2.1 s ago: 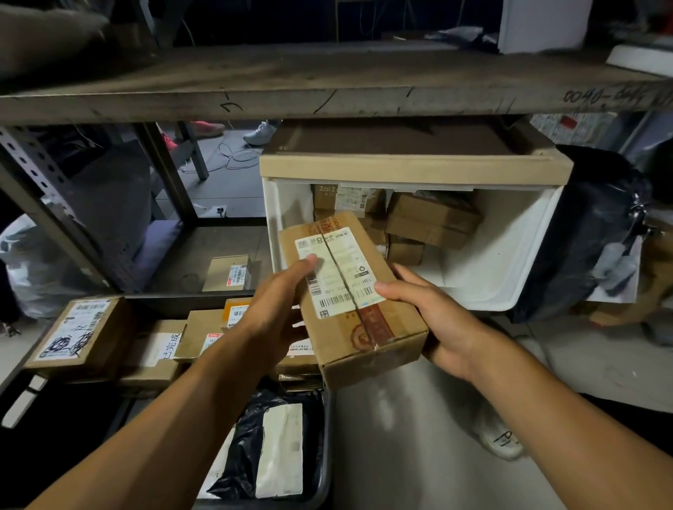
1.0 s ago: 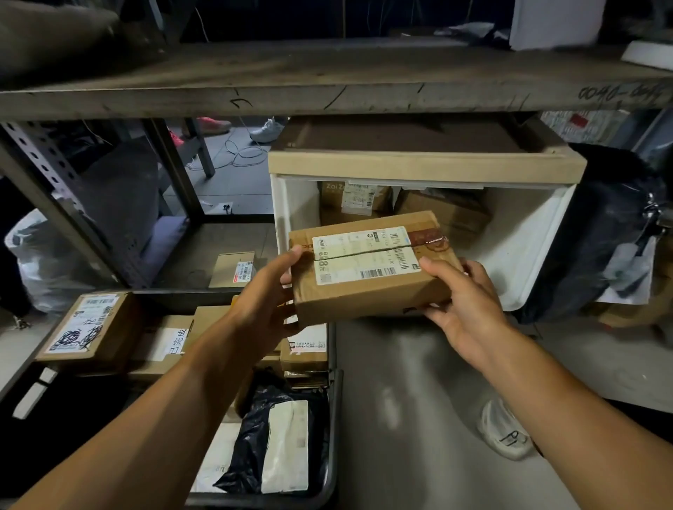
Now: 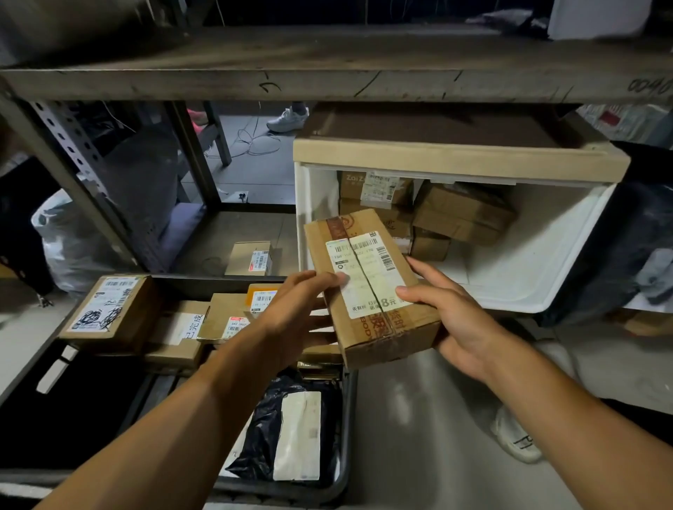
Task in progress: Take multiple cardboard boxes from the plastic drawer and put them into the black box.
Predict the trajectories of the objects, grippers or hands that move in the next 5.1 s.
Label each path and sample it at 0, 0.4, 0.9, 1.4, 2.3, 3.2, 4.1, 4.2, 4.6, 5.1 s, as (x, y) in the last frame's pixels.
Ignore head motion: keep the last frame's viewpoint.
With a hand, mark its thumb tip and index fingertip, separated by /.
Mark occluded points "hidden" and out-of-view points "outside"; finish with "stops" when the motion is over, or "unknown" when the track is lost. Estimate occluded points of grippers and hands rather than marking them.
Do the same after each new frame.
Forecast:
long cardboard box with red tape: (370, 286) (265, 298) (181, 308) (201, 308) (188, 300) stops
plain cardboard box with large white label: (464, 213) (464, 213) (464, 213) (464, 213) (464, 213) (464, 213) (452, 219) (452, 223) (446, 237) (398, 242)
left hand: (344, 282)/(337, 279) (249, 307)/(216, 288) (168, 318)/(166, 320) (191, 316)/(190, 320) (237, 301)/(192, 268) (442, 243)/(422, 221) (440, 177)/(424, 183) (441, 188)/(426, 192) (421, 234)/(415, 231) (363, 243)/(362, 237)
right hand: (392, 292)/(394, 254) (307, 298)/(308, 299) (200, 301)/(211, 290) (216, 305)/(226, 278) (260, 326)/(270, 267) (466, 263)/(494, 238) (484, 210)/(505, 212) (485, 224)/(510, 224) (485, 241)/(501, 243) (450, 259)/(459, 246)

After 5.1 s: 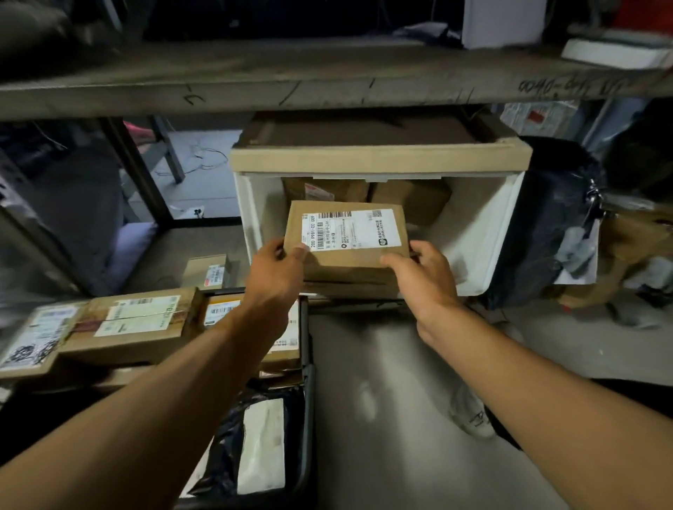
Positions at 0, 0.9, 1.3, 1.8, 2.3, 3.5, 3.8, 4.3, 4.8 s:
plain cardboard box with large white label: (347, 242) (320, 266) (323, 270) (325, 264) (327, 269) (312, 281) (285, 290) (135, 360) (51, 423)
left hand: (302, 244)/(301, 239) (236, 233)/(256, 243) (246, 244)/(261, 254) (245, 234)/(265, 242) (280, 255)/(290, 251) (274, 260)/(283, 267) (245, 274)/(264, 278) (97, 354)/(115, 352) (17, 413)/(31, 416)
right hand: (380, 251)/(393, 240) (389, 251)/(377, 263) (382, 253)/(371, 254) (394, 243)/(373, 255) (369, 262)/(367, 276) (355, 261)/(341, 275) (327, 273)/(313, 284) (172, 341)/(180, 348) (77, 412)/(120, 398)

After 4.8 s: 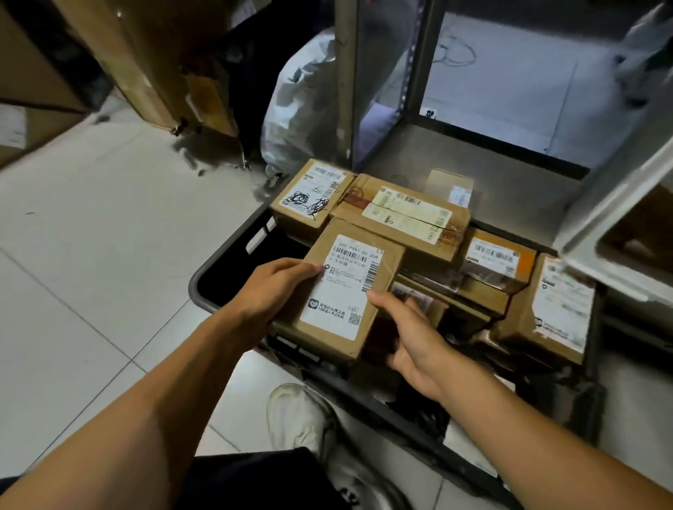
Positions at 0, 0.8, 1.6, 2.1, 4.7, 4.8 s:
plain cardboard box with large white label: (339, 289) (292, 281) (291, 277) (300, 268) stops
left hand: (320, 265)/(320, 270) (289, 296)/(287, 288) (291, 290)/(290, 267) (359, 305)/(360, 276) outside outside
right hand: (362, 292)/(373, 290) (297, 305)/(320, 289) (273, 296)/(297, 285) (387, 328)/(394, 280) outside outside

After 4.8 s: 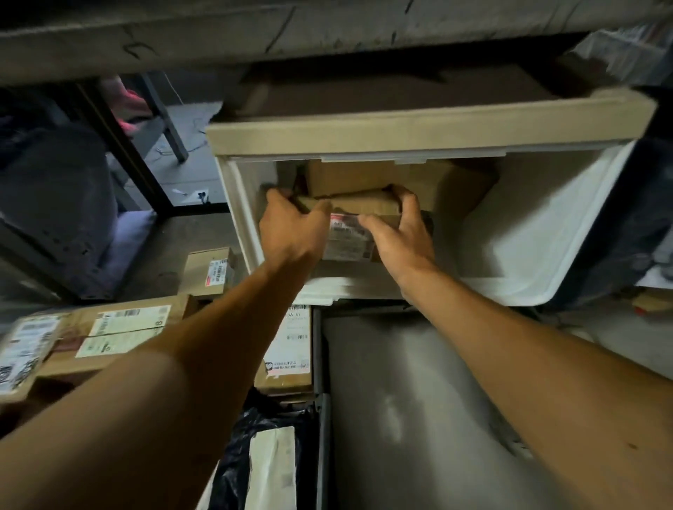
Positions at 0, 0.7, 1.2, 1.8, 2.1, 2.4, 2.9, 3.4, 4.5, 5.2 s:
worn ZaiZai cardboard box: (347, 227) (343, 287) (305, 278) (308, 287) (316, 282) (318, 287) (311, 282) (311, 269) (348, 272) (314, 314)
left hand: (323, 201)/(305, 196) (307, 237)/(306, 240) (239, 219)/(242, 229) (187, 193)/(251, 207) (196, 200)/(257, 212) (182, 202)/(264, 229) (236, 227)/(271, 236) (269, 260)/(276, 255) (293, 268)/(301, 272) (253, 273)/(261, 250)
right hand: (360, 212)/(387, 186) (372, 257)/(396, 217) (372, 222)/(380, 229) (410, 222)/(385, 229) (427, 225)/(402, 228) (431, 214)/(400, 228) (407, 230)/(391, 242) (396, 226)/(398, 239) (391, 242)/(391, 237) (389, 228)/(383, 247)

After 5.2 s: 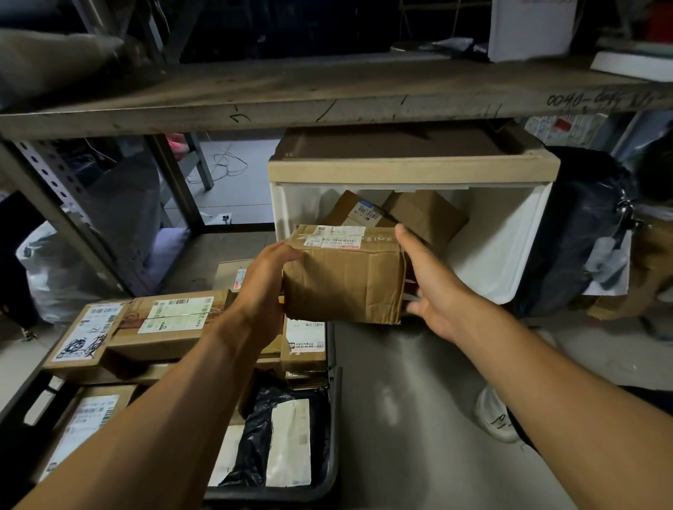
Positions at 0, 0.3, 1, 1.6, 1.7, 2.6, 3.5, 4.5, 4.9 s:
worn ZaiZai cardboard box: (344, 273) (340, 266) (341, 267) (352, 283) (348, 286) (218, 315) (117, 423) (127, 423) (134, 419)
left hand: (301, 255)/(304, 242) (315, 238)/(301, 236) (290, 234)/(290, 244) (334, 276)/(343, 284) (327, 281)/(337, 287) (166, 297)/(188, 310) (83, 378)/(99, 383) (132, 441)/(121, 400) (140, 432)/(127, 382)
right hand: (389, 227)/(385, 244) (382, 260)/(385, 255) (374, 242)/(379, 252) (387, 228)/(372, 252) (382, 229)/(369, 252) (240, 297)/(267, 295) (129, 426)/(171, 417) (131, 462)/(151, 392) (147, 435)/(162, 377)

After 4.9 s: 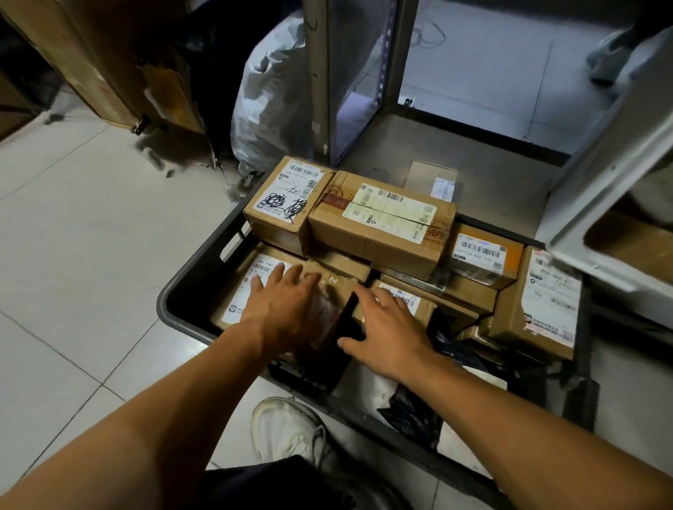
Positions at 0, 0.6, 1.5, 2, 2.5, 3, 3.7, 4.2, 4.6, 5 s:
left hand: (326, 327)/(318, 266) (586, 345)/(571, 268) outside outside/(655, 162) outside outside outside outside outside outside
right hand: (337, 337)/(356, 279) (611, 339)/(649, 274) outside outside outside outside outside outside outside outside

